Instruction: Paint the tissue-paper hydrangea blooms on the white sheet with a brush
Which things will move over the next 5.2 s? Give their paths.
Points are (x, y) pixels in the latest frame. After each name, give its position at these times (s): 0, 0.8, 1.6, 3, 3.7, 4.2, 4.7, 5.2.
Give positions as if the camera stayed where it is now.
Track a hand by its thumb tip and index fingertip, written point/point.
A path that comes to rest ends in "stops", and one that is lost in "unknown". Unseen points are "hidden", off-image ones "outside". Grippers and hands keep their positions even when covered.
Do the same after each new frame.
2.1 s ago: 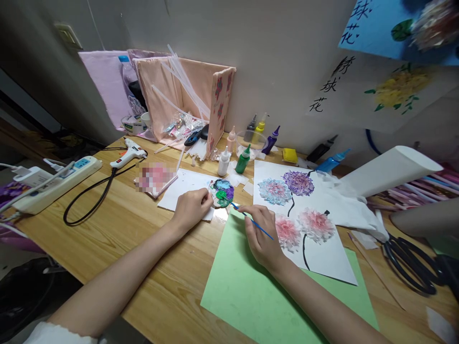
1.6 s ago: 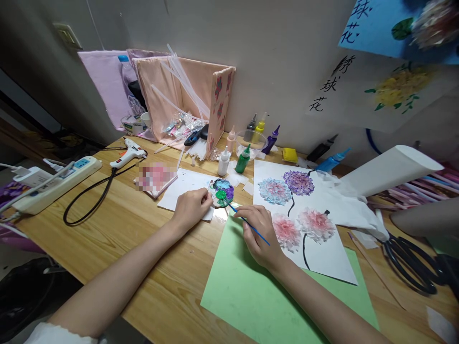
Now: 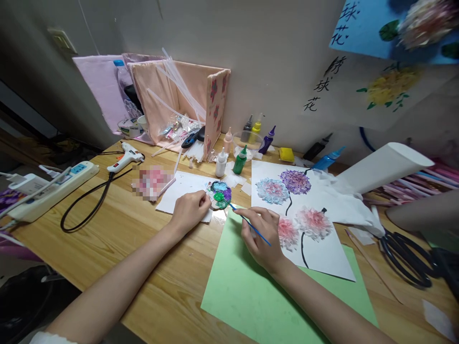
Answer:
blue paintbrush with green-stained tip: (249, 224) (394, 253) (404, 263) (298, 196) (298, 196) (294, 198) (299, 196) (313, 191)
left hand: (208, 197)/(204, 207) (225, 204)/(218, 216) (250, 220)/(238, 228) (255, 241)/(256, 242) (257, 238)/(254, 245) stops
right hand: (246, 221)/(236, 214) (410, 254)/(392, 248) (420, 259)/(403, 261) (290, 190)/(290, 201) (291, 190)/(290, 202) (287, 194)/(286, 202) (293, 190)/(293, 201) (305, 184)/(302, 200)

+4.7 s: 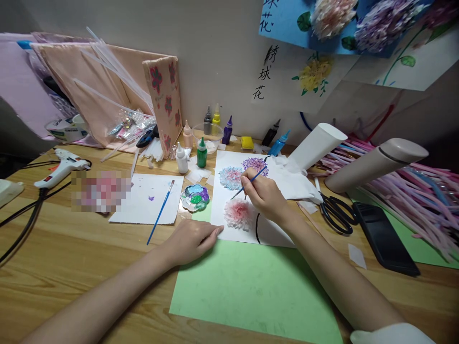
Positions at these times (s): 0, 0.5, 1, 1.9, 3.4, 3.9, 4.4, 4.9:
blue paintbrush with green-stained tip: (249, 183) (259, 176) (258, 174) (256, 179) (259, 178) (262, 172) (263, 174) (221, 187)
left hand: (220, 231)/(220, 237) (219, 231)/(218, 238) (219, 231)/(220, 235) (219, 231)/(216, 239) (219, 231)/(219, 238) (220, 232)/(214, 241) (219, 232)/(213, 242) (219, 233)/(210, 244)
right hand: (243, 178)/(245, 188) (252, 171)/(252, 186) (254, 168)/(253, 182) (254, 174)/(251, 184) (258, 172)/(256, 176) (259, 167)/(255, 173) (259, 167)/(256, 177) (213, 187)/(213, 195)

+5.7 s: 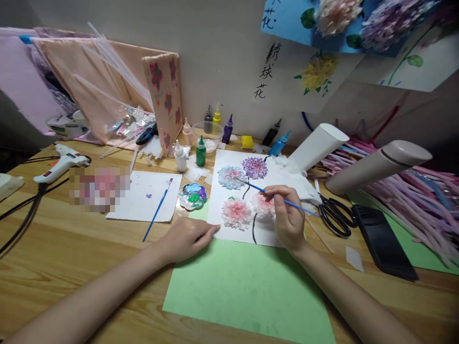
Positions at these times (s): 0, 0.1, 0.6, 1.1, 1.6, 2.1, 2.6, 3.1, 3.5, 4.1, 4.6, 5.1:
blue paintbrush with green-stained tip: (277, 197) (279, 211) (277, 215) (279, 211) (276, 209) (275, 209) (272, 215) (271, 216) (272, 217) (274, 213) (272, 210) (272, 210)
right hand: (278, 196)/(268, 194) (275, 209)/(268, 207) (275, 213)/(267, 216) (278, 210)/(269, 211) (278, 209)/(268, 210) (277, 207)/(269, 211) (269, 215)/(258, 215) (268, 215)/(260, 216) (269, 215)/(260, 217) (270, 210)/(261, 208) stops

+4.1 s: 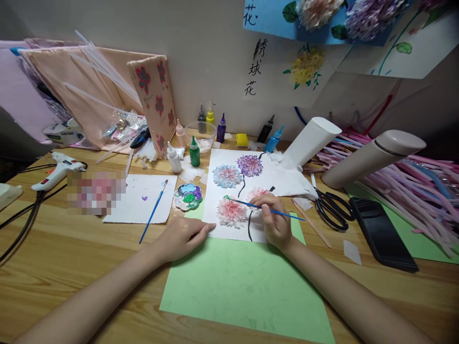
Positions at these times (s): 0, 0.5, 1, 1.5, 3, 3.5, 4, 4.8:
blue paintbrush with green-stained tip: (266, 209) (264, 207) (264, 206) (265, 208) (206, 193) (264, 199) (263, 207) (254, 213)
left hand: (209, 228)/(212, 232) (209, 228)/(211, 234) (209, 228)/(209, 235) (210, 228)/(213, 233) (207, 232)/(201, 241) (209, 230)/(202, 240) (208, 229)/(207, 238) (209, 229)/(208, 237)
right hand: (262, 207)/(254, 205) (261, 206)/(253, 204) (263, 204)/(254, 205) (264, 206)/(254, 208) (193, 194)/(192, 201) (268, 194)/(256, 197) (263, 204)/(253, 208) (253, 211)/(244, 211)

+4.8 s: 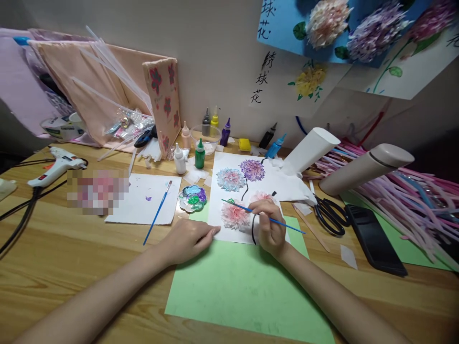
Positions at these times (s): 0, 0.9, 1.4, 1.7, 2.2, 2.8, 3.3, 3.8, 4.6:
blue paintbrush with green-stained tip: (263, 216) (260, 203) (268, 211) (269, 206) (271, 204) (263, 211) (264, 209) (264, 209) (262, 206)
right hand: (261, 214)/(252, 214) (261, 200)/(251, 202) (270, 207)/(263, 214) (271, 201)/(265, 208) (271, 200)/(264, 206) (260, 209)/(253, 213) (262, 207)/(254, 211) (259, 206)/(251, 210) (260, 203)/(252, 208)

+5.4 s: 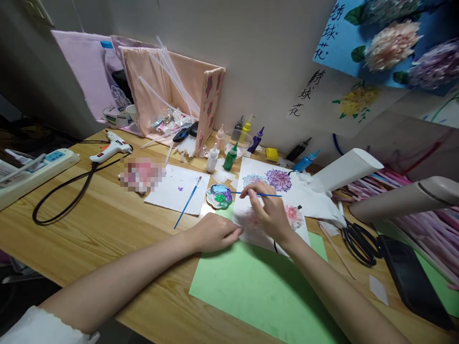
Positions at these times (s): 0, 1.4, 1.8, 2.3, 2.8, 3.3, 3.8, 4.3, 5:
blue paintbrush with green-stained tip: (253, 194) (278, 194) (278, 194) (277, 192) (266, 195) (276, 195) (282, 194) (281, 192) (284, 191)
right hand: (250, 191)/(244, 197) (275, 189)/(270, 200) (276, 188)/(272, 200) (274, 188)/(267, 196) (264, 193)/(256, 197) (274, 192)/(271, 202) (276, 190)/(273, 201) (278, 188)/(274, 198) (285, 185)/(280, 195)

